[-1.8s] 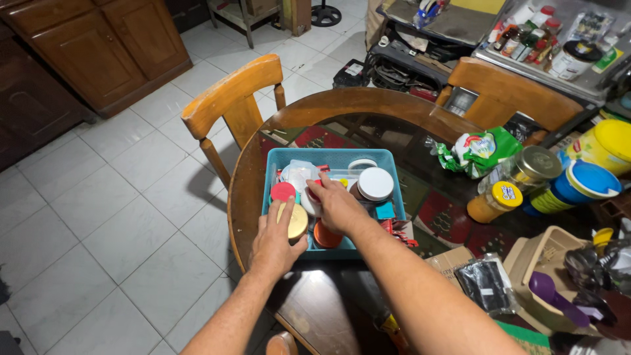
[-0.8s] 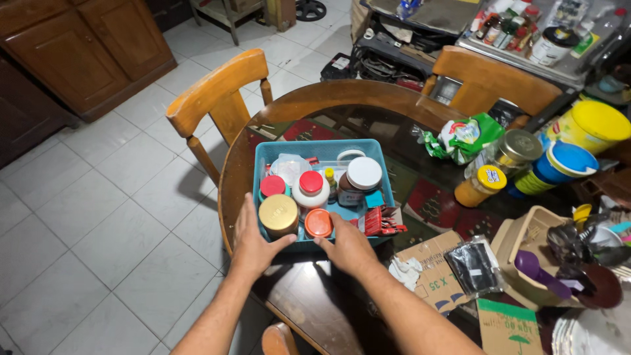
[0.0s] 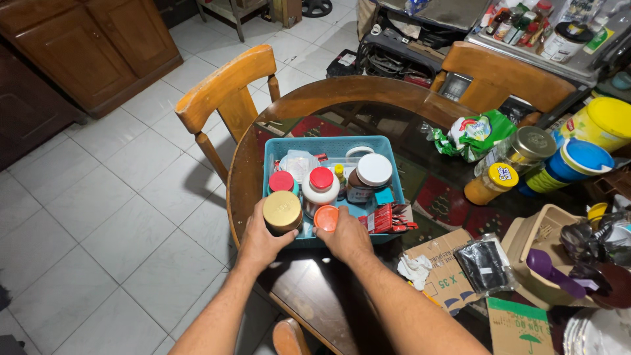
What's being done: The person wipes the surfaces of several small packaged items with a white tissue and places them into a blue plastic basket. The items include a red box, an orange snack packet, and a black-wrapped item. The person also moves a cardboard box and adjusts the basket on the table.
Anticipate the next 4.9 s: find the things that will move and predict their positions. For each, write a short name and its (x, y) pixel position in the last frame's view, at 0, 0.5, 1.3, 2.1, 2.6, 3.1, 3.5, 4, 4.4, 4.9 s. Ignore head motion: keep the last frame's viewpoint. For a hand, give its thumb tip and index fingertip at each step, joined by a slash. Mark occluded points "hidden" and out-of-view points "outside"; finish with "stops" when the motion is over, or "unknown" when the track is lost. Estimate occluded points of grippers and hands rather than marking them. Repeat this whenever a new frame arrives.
orange snack packet: (418, 310) (418, 310) (418, 310) (442, 313) (436, 298) (429, 329) (426, 331) (414, 326) (420, 332) (431, 344)
left hand: (295, 233)/(270, 198) (299, 239)/(263, 198) (366, 313)/(367, 292) (421, 338)/(415, 288) (403, 297)/(398, 281) (412, 308)/(417, 297) (405, 303)/(413, 297) (386, 290)/(398, 286) (386, 289)/(398, 286) (408, 307)/(413, 297)
right hand: (314, 231)/(340, 217) (314, 238)/(341, 219) (455, 300)/(455, 294) (438, 318)/(446, 311) (439, 322)/(432, 310) (431, 335)/(421, 315) (430, 344)/(428, 343) (443, 345)/(439, 346) (465, 349)/(454, 348) outside/(452, 333)

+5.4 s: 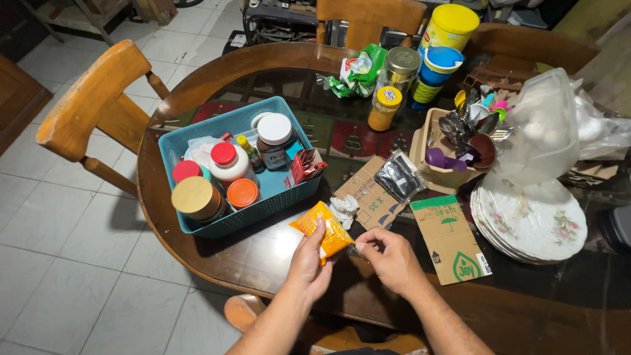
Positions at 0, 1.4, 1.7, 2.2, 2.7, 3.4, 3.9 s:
orange snack packet: (323, 230) (342, 232) (351, 234) (350, 233) (346, 233) (331, 238) (342, 241)
left hand: (318, 220)/(329, 215) (345, 227)/(349, 216) (356, 231)/(359, 222) (363, 246)/(359, 229) (356, 236)/(356, 230) (342, 234)/(342, 234) (353, 239)/(356, 238)
right hand: (359, 246)/(358, 244) (370, 244)/(367, 246) (383, 241)/(381, 246) (374, 248)/(375, 234) (382, 252)/(388, 253) (376, 263)/(385, 249) (373, 261)/(374, 258)

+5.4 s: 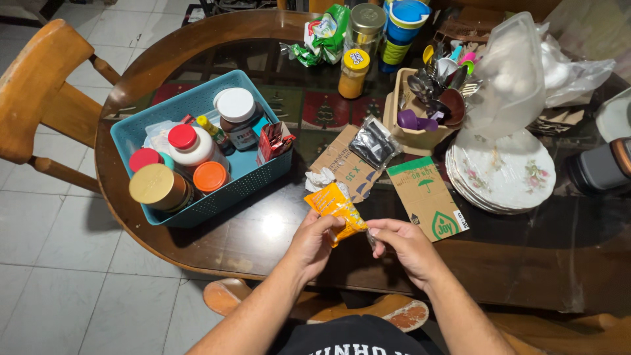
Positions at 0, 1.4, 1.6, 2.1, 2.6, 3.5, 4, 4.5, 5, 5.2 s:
orange snack packet: (336, 210) (360, 216) (364, 209) (389, 221) (391, 217) (377, 221) (379, 237) (381, 247) (387, 243) (383, 242)
left hand: (340, 222)/(338, 202) (366, 205)/(365, 199) (364, 203)/(364, 198) (370, 208)/(371, 227) (406, 229)/(391, 205) (383, 228)/(360, 199) (379, 239)/(387, 216) (378, 248)/(397, 234) (381, 254)/(402, 229) (381, 251)/(398, 215)
right hand: (374, 231)/(364, 228) (412, 229)/(417, 204) (415, 234)/(431, 201) (398, 234)/(398, 212) (402, 229)/(399, 220) (427, 206)/(416, 212) (414, 212)/(405, 218) (400, 219)/(397, 218) (410, 218)/(405, 216) (404, 217)/(401, 214)

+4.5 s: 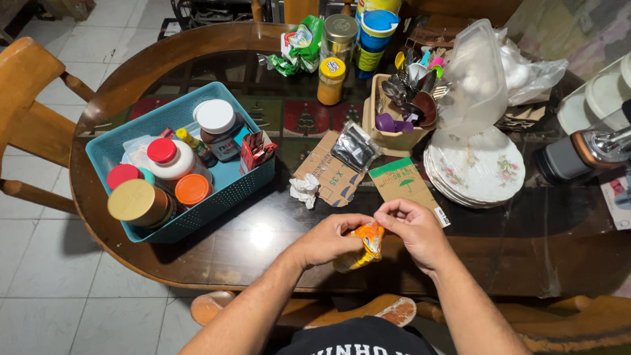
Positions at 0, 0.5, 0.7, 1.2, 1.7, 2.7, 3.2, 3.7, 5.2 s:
orange snack packet: (365, 244) (370, 240) (366, 239) (363, 237) (366, 234) (368, 225) (364, 220) (366, 216) (349, 215)
left hand: (362, 245)/(379, 230) (365, 250)/(383, 225) (364, 248)/(378, 212) (364, 244)/(373, 207) (364, 247)/(369, 205) (353, 200)/(355, 198) (346, 210)/(343, 200) (350, 206)/(352, 196) (344, 201)/(348, 199)
right hand: (381, 216)/(379, 215) (391, 214)/(386, 213) (386, 214)/(382, 212) (387, 210)/(378, 208) (385, 220)/(380, 216) (380, 222)/(366, 205) (367, 217)/(358, 201) (361, 217)/(357, 196) (358, 207)/(347, 198)

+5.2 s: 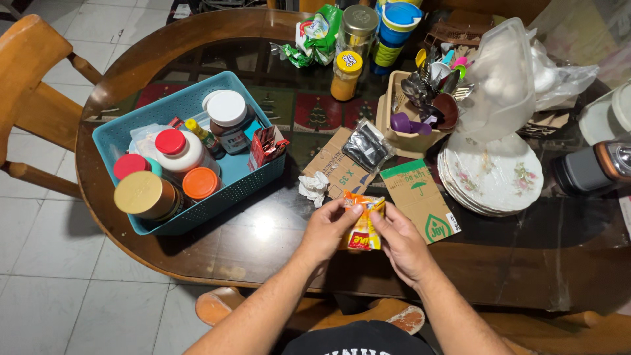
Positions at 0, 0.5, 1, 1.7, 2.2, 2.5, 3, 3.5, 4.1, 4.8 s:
orange snack packet: (364, 222) (317, 211) (274, 193) (314, 184) (340, 192) (356, 198) (370, 205) (379, 201) (356, 194) (346, 196)
crumpled white tissue: (314, 187) (314, 187) (303, 187) (324, 193) (364, 203) (381, 200) (395, 201) (402, 198) (376, 191) (366, 209)
left hand: (359, 208)/(363, 204) (332, 228)/(312, 207) (288, 205)/(263, 193) (313, 191)/(311, 187) (332, 195)/(342, 195) (342, 193)/(344, 186) (360, 199)/(361, 191) (361, 203)/(361, 197) (358, 200)/(359, 192) (347, 204)/(350, 200)
right hand: (375, 216)/(363, 205) (341, 196)/(339, 201) (311, 192)/(306, 182) (328, 199)/(326, 188) (363, 203)/(360, 196) (379, 201)/(378, 188) (386, 203)/(378, 195) (395, 197)/(377, 187) (373, 202)/(382, 189) (371, 218)/(366, 200)

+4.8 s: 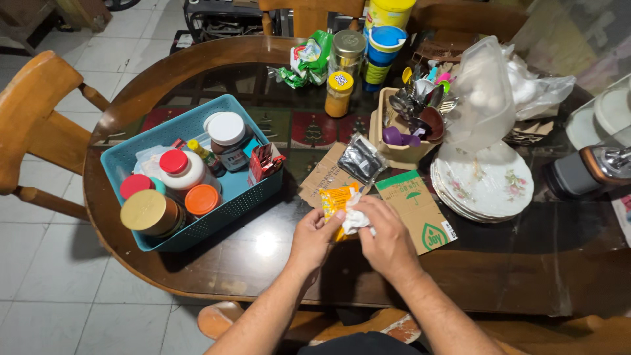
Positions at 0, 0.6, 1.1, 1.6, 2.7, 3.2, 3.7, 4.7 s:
orange snack packet: (338, 207) (342, 211) (342, 210) (344, 210) (335, 207) (334, 206) (333, 208) (328, 198)
crumpled white tissue: (356, 217) (353, 208) (349, 208) (352, 198) (360, 210) (345, 218) (350, 210) (344, 209)
left hand: (340, 215)/(343, 211) (352, 229)/(347, 199) (352, 229)/(349, 208) (350, 223)/(347, 202) (339, 218)/(340, 205) (337, 219)/(339, 205) (333, 219)/(336, 206) (329, 206)/(330, 197)
right hand: (361, 226)/(355, 208) (358, 208)/(352, 197) (364, 213)/(356, 200) (362, 201)/(354, 191) (363, 213)/(356, 202) (356, 221)/(348, 210) (355, 214)/(347, 204) (352, 211)/(344, 199)

